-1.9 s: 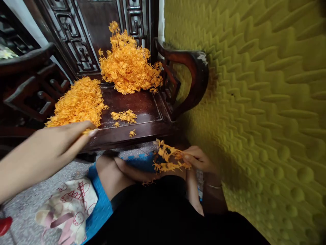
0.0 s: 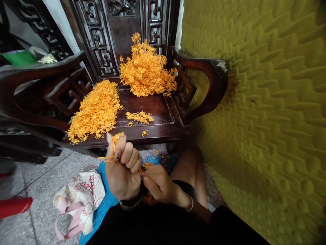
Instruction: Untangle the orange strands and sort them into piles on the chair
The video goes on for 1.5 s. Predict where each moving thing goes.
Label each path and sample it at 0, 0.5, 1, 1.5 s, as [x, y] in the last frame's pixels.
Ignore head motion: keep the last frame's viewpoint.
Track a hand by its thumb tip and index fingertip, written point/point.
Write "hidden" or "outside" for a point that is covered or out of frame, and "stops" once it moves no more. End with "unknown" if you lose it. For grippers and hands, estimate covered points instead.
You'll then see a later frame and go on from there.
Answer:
orange branched stem: [146, 174] [156, 180] [164, 169] [173, 161]
small bunch of orange sprigs: [115, 146] [131, 140] hidden hidden
left hand: [110, 134]/[117, 157] [129, 122]/[131, 150] unknown
right hand: [144, 179]/[155, 190] [161, 184]/[168, 196] [171, 171]/[172, 186] [179, 164]/[180, 180]

